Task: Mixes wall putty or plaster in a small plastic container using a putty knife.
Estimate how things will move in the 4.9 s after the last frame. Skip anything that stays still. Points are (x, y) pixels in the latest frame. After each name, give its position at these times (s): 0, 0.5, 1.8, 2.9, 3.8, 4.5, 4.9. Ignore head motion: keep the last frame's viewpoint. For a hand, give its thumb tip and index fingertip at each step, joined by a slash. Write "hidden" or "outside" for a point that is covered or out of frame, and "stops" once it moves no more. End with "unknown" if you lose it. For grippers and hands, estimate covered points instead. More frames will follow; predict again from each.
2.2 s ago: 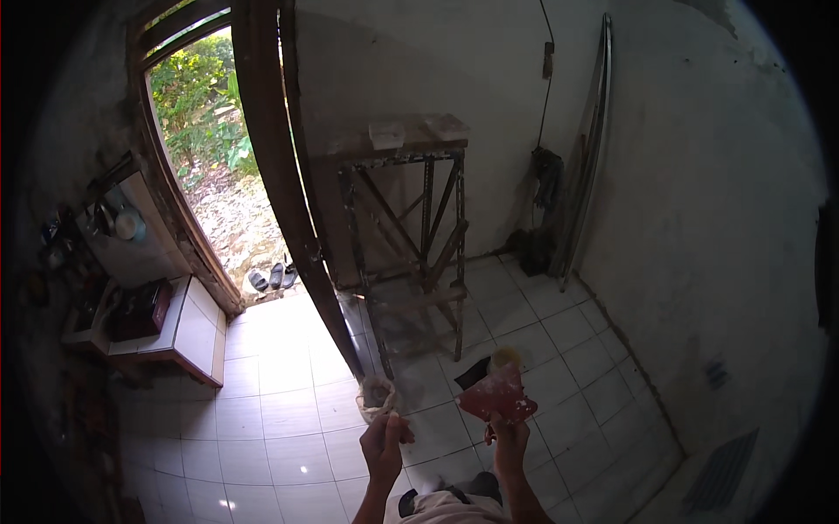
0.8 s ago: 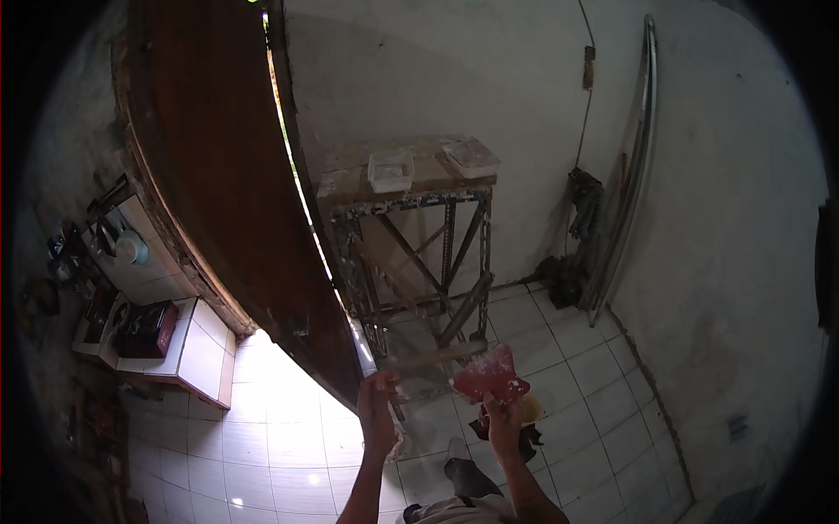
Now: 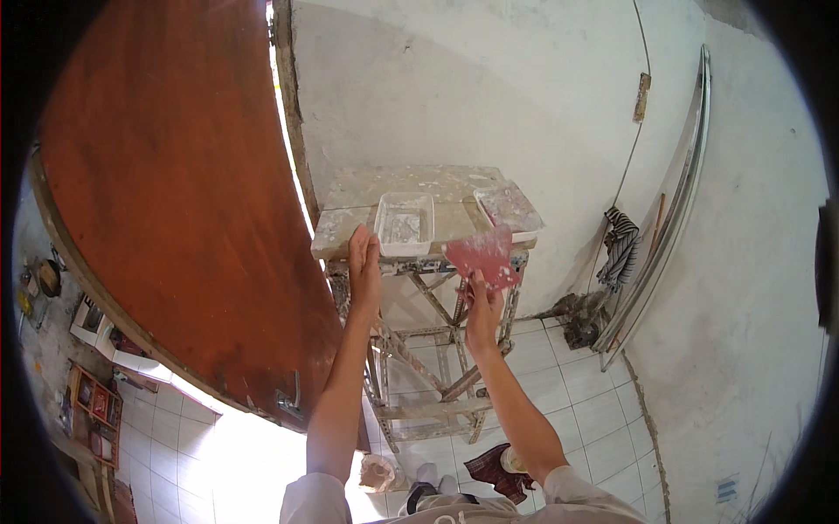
red plastic putty knife: (484, 257) (455, 207) (575, 465) (541, 461) (489, 447) (489, 441) (494, 438)
clear rectangular plastic container: (405, 223) (409, 219) (545, 446) (552, 475) (503, 457) (502, 451) (506, 447)
left hand: (372, 239)/(363, 226) (396, 223)/(380, 209) (552, 416)/(552, 421) (537, 461)/(534, 461) (488, 450)/(483, 457) (489, 444)/(484, 445) (494, 441)/(489, 443)
right hand: (478, 275)/(474, 271) (451, 222)/(440, 220) (571, 477)/(573, 471) (577, 467)/(585, 461) (508, 461)/(518, 463) (516, 463)/(520, 459) (529, 463)/(530, 461)

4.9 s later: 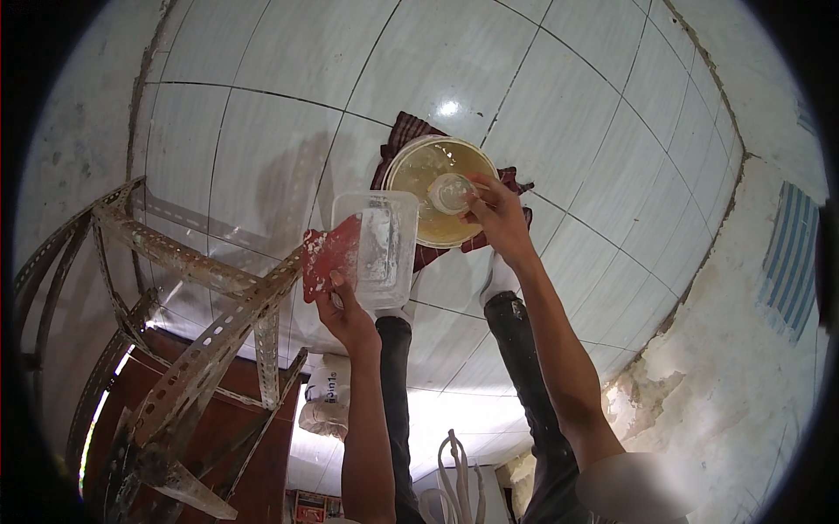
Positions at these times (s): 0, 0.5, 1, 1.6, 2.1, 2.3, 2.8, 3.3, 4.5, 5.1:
red plastic putty knife: (330, 257) (342, 248) (345, 245) (347, 241) (347, 242) (346, 242) (340, 242) (309, 254) (344, 445) (375, 483)
clear rectangular plastic container: (374, 249) (385, 243) (397, 243) (402, 243) (403, 242) (403, 242) (391, 244) (371, 249) (363, 438) (380, 476)
clear plastic cup with green and yellow print: (451, 194) (448, 219) (422, 237) (429, 235) (426, 233) (421, 235) (455, 221) (461, 191) hidden hidden
left hand: (334, 275)/(340, 270) (347, 265)/(348, 256) (347, 264)/(346, 252) (349, 264)/(347, 249) (349, 264)/(347, 249) (348, 263)/(346, 248) (342, 263)/(337, 250) (311, 279)/(310, 261) (357, 458)/(348, 449) (383, 488)/(382, 482)
right hand: (469, 194)/(465, 179) (472, 223)/(468, 195) (453, 254)/(446, 212) (454, 251)/(451, 210) (457, 251)/(454, 211) (454, 253)/(448, 210) (470, 230)/(475, 191) (478, 193)/(475, 172) (485, 284)/(496, 279) (349, 415)/(347, 407)

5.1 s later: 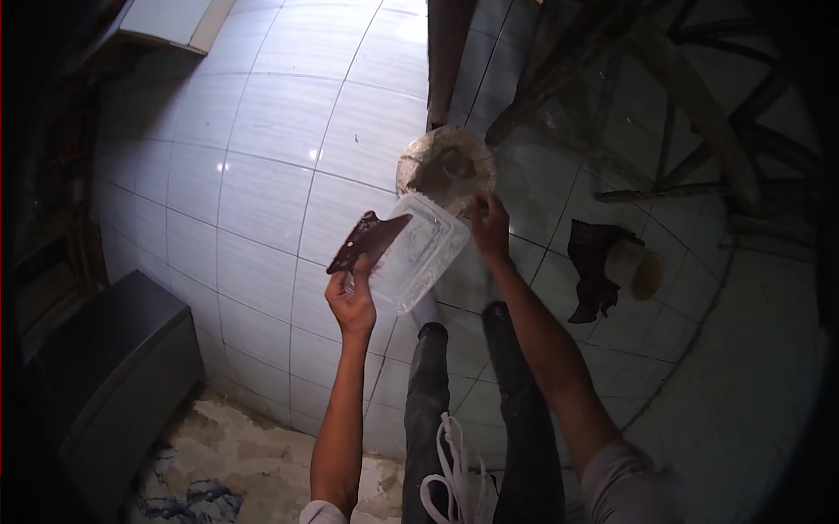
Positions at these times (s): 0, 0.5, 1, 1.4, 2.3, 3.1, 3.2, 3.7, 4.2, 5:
red plastic putty knife: (367, 241) (379, 254) (378, 258) (368, 265) (354, 255) (358, 262) (356, 264) (354, 256) (352, 251) (369, 248)
clear rectangular plastic container: (414, 253) (420, 252) (417, 253) (404, 259) (388, 251) (394, 256) (393, 259) (389, 250) (387, 245) (406, 242)
small white powder-coated cup: (455, 164) (447, 167) hidden hidden hidden hidden hidden hidden (443, 186) (464, 191)
left hand: (363, 260)/(364, 254) (378, 266)/(380, 262) (379, 272)/(382, 269) (369, 276)/(374, 274) (355, 268)/(361, 268) (360, 275)/(365, 273) (358, 277)/(362, 275) (352, 270)/(359, 268) (350, 264)/(358, 263) (369, 261)/(379, 260)
right hand: (475, 199)/(477, 196) (443, 175)/(451, 171) (453, 179)/(460, 170) (446, 182)/(454, 169) (444, 184)/(457, 175) (449, 181)/(463, 168) (446, 181)/(458, 173) (441, 184)/(451, 168) (447, 199)/(448, 184) (483, 195)/(496, 189)

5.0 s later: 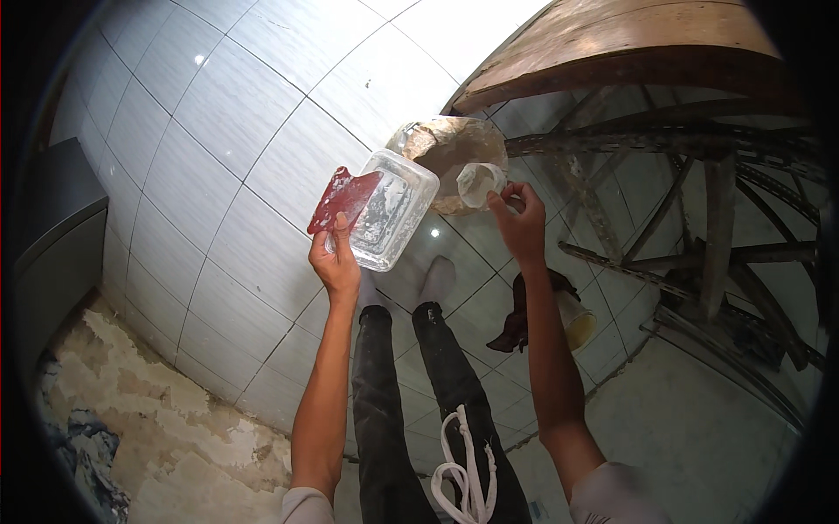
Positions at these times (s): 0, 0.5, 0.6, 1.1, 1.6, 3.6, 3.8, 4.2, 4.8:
red plastic putty knife: (343, 200) (382, 199) (385, 199) (385, 206) (387, 205) (380, 204) (376, 204) (380, 202) (497, 407)
clear rectangular plastic container: (388, 210) (421, 223) (423, 224) (420, 233) (421, 234) (416, 229) (417, 229) (420, 233) (500, 418)
small white powder-coated cup: (478, 185) (461, 216) (448, 227) (457, 222) (466, 218) (491, 213) (506, 203) (473, 173) hidden
left hand: (339, 216)/(348, 218) (375, 219)/(380, 217) (377, 221)/(380, 220) (377, 230)/(380, 228) (378, 230)/(382, 226) (375, 227)/(378, 228) (367, 226)/(373, 230) (370, 225)/(373, 223) (435, 394)/(443, 373)
right hand: (490, 197)/(503, 196) (465, 257)/(489, 243) (456, 266)/(477, 253) (466, 263)/(481, 255) (473, 257)/(482, 253) (485, 248)/(510, 237) (516, 218)/(533, 202) (481, 178)/(490, 172) (593, 454)/(639, 393)

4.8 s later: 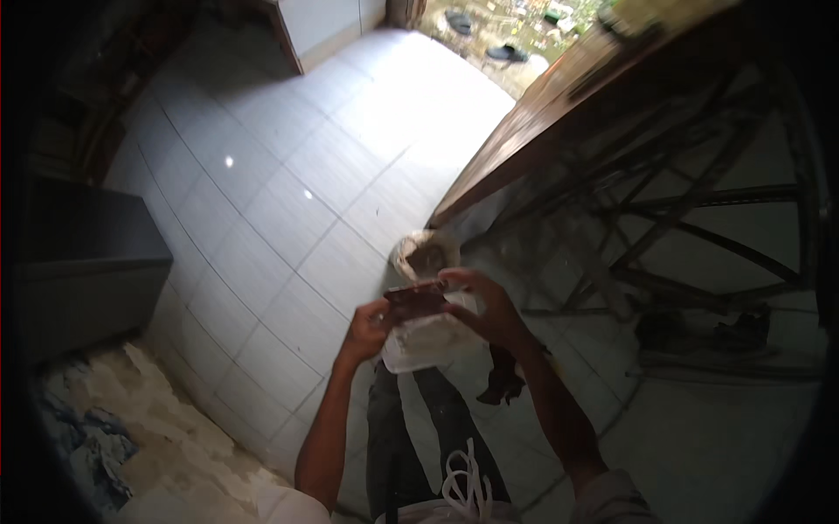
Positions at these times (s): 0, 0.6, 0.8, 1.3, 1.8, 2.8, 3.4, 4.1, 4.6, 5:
red plastic putty knife: (417, 300) (507, 368) (517, 375) (524, 388) (534, 383) (555, 416) (532, 421) (551, 423) (523, 430) (509, 439)
clear rectangular plastic container: (433, 334) (503, 414) (504, 418) (499, 413) (510, 412) (535, 418) (529, 408) (543, 409) (535, 410) (528, 411)
left hand: (401, 313)/(405, 309) (458, 348)/(469, 338) (469, 349)/(467, 334) (473, 350)/(466, 343) (488, 342)/(475, 341) (529, 339)/(499, 336) (512, 351)/(490, 333) (500, 352)/(510, 330) (486, 339)/(492, 330) (477, 341)/(491, 336)
right hand: (449, 306)/(449, 274) (549, 376)/(543, 339) (567, 381)/(561, 349) (565, 392)/(562, 355) (572, 379)/(570, 350) (579, 414)/(569, 383) (566, 421)/(549, 402) (590, 424)/(580, 401) (588, 424)/(572, 411) (566, 435)/(556, 420)

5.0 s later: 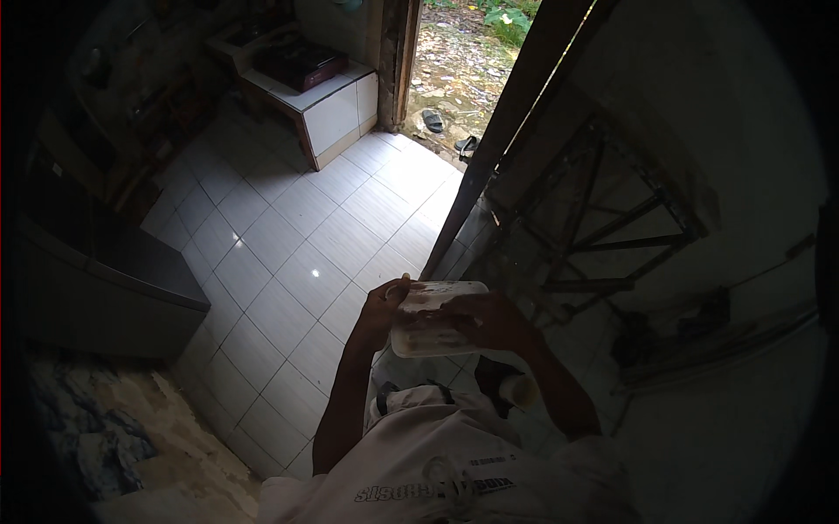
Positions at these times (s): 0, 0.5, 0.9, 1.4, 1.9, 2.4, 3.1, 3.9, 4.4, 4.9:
red plastic putty knife: (426, 320) (428, 317) (424, 325) (418, 324) (428, 344) (424, 309) (434, 335) (428, 334) (423, 310) (429, 339)
right hand: (454, 323)/(443, 310) (459, 320)/(449, 308) (451, 327)/(448, 321) (449, 339)/(437, 330) (456, 339)/(452, 330) (450, 324)/(440, 311) (462, 336)/(456, 326) (453, 340)/(446, 330) (451, 322)/(440, 311) (455, 339)/(449, 328)

